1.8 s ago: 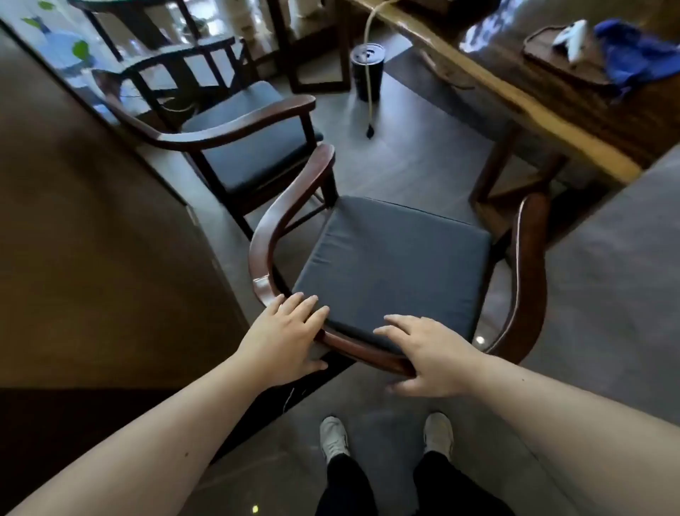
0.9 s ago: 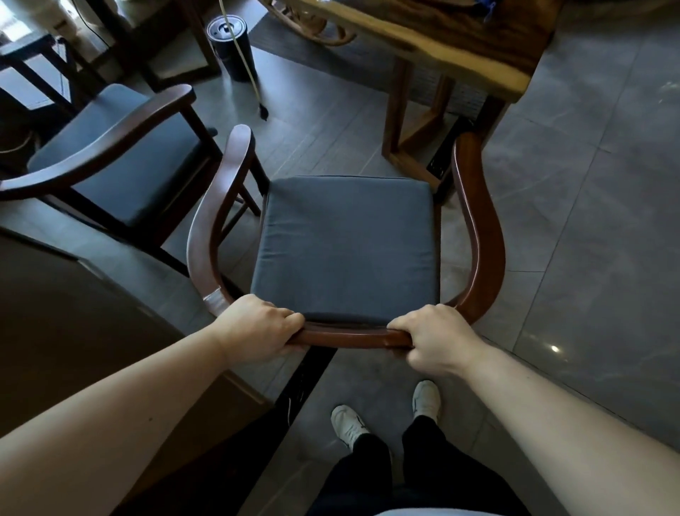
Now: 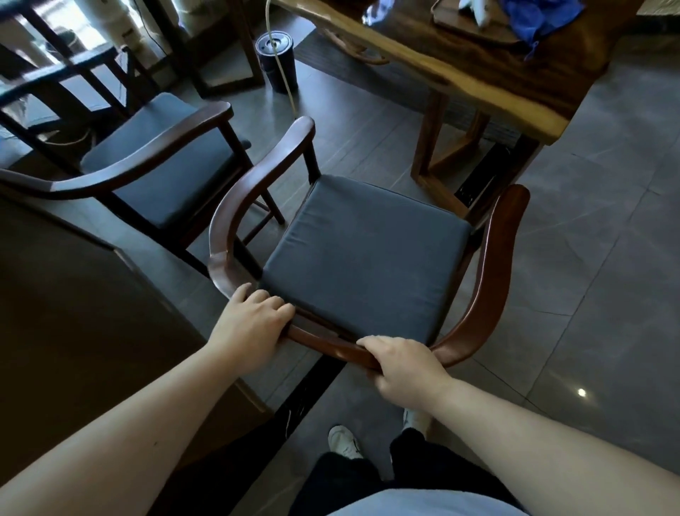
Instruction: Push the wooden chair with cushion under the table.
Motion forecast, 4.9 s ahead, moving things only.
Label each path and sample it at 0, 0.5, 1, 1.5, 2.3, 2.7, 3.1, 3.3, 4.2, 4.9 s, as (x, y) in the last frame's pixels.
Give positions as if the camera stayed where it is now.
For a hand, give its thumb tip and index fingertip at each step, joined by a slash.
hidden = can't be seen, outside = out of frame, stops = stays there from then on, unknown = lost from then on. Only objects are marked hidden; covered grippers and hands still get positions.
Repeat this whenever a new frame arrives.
wooden armchair with dark blue cushion: (367, 259) (359, 255) (352, 245) (369, 215) (371, 212) (383, 210) (387, 198) (397, 198) (413, 189) (417, 175)
left hand: (281, 336)/(288, 321) (282, 330)/(273, 316) (276, 316)/(261, 298) (274, 245)/(268, 225) (276, 242)/(270, 228) (305, 240)/(295, 227) (297, 203)/(292, 184) (315, 212)/(308, 190) (347, 192)/(339, 176) (319, 185)/(338, 142)
right hand: (367, 366)/(355, 340) (337, 361)/(342, 343) (327, 343)/(339, 337) (310, 279)/(329, 278) (325, 257)/(342, 270) (349, 251)/(369, 266) (334, 227)/(355, 232) (362, 239)/(382, 236) (380, 216)/(401, 217) (349, 201)/(368, 150)

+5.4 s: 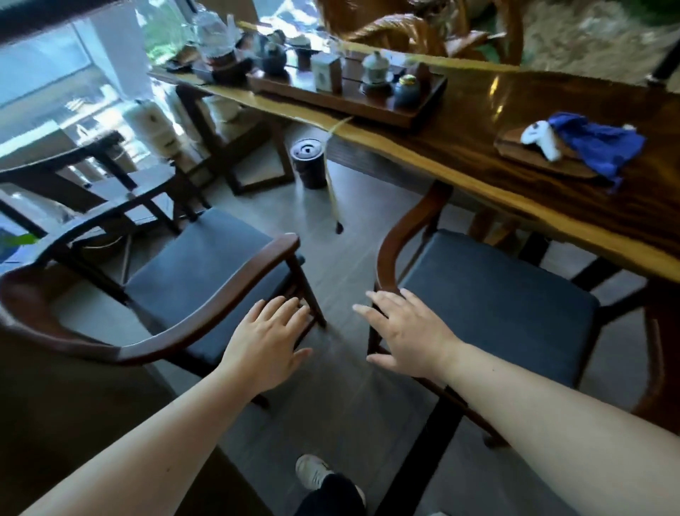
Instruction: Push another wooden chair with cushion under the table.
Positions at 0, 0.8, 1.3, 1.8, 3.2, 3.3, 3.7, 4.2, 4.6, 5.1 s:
wooden armchair with dark blue cushion: (207, 282) (207, 282) (218, 273) (216, 271) (265, 215) (262, 214) (238, 207) (238, 207) (235, 209) (244, 213)
left hand: (308, 356)/(301, 312) (184, 332)/(172, 305) (186, 337)/(170, 318) (187, 341)/(179, 332) (253, 268)/(246, 252) (233, 263)/(231, 245) (143, 248)/(154, 226) (117, 231)/(139, 204) (120, 224)/(144, 203) (126, 226)/(132, 219)
right hand: (366, 356)/(358, 301) (236, 319)/(220, 288) (236, 309)/(218, 292) (235, 307)/(230, 295) (289, 259)/(286, 251) (263, 260)/(263, 249) (163, 252)/(181, 234) (139, 225)/(162, 219) (123, 220)/(156, 219) (142, 247)/(165, 239)

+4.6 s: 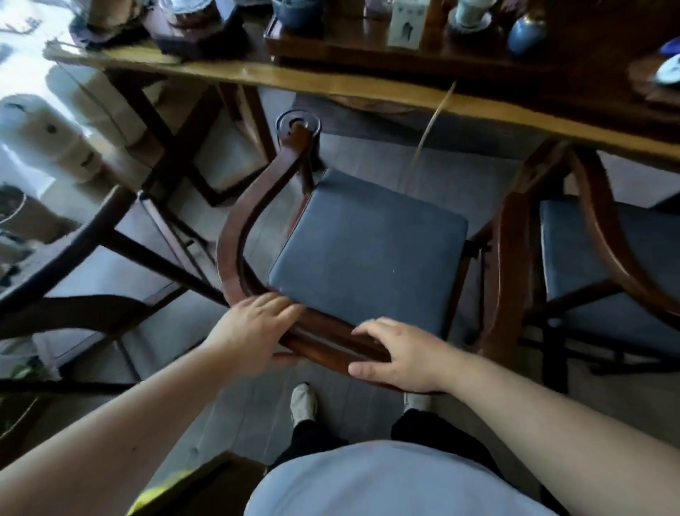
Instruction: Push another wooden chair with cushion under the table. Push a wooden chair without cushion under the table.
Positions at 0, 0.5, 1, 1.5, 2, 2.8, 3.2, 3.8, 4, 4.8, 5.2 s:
wooden armchair with dark blue cushion: (372, 255) (366, 253) (386, 242) (406, 219) (417, 226) (415, 209) stops
wooden chair without cushion: (106, 287) (106, 287) (106, 287) (106, 287) (106, 287) (106, 287) (106, 287) (106, 287) (106, 287) (88, 268) (82, 271)
left hand: (302, 364)/(300, 309) (294, 356)/(286, 339) (352, 345)/(343, 324) (384, 282)/(379, 265) (416, 298)/(404, 281) (419, 299)/(407, 260) (308, 316)/(295, 272) (86, 324)/(49, 282) (47, 329)/(6, 286) outside outside
right hand: (349, 368)/(351, 331) (360, 385)/(368, 353) (434, 351)/(439, 337) (443, 298)/(451, 284) (479, 315)/(482, 298) (450, 307)/(447, 263) (356, 299)/(338, 248) (173, 291)/(148, 243) (130, 284)/(98, 242) (43, 296)/(37, 282) (40, 294)/(63, 288)

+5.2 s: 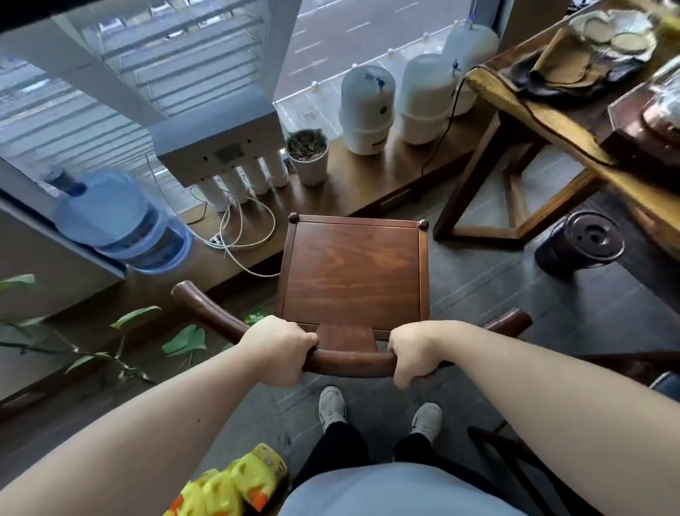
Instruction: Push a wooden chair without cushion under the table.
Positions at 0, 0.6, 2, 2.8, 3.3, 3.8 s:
wooden chair without cushion: (355, 277) (411, 285) (491, 249) (515, 268) (545, 276) (560, 285)
left hand: (298, 364)/(303, 350) (341, 355)/(347, 343) (405, 276)/(427, 269) (421, 252)/(423, 254) (455, 270)/(457, 270) (464, 270)/(466, 274)
right hand: (405, 385)/(413, 379) (437, 409)/(444, 402) (479, 358)/(490, 352) (473, 353)/(487, 353) (531, 371)/(549, 372) (535, 380)/(548, 381)

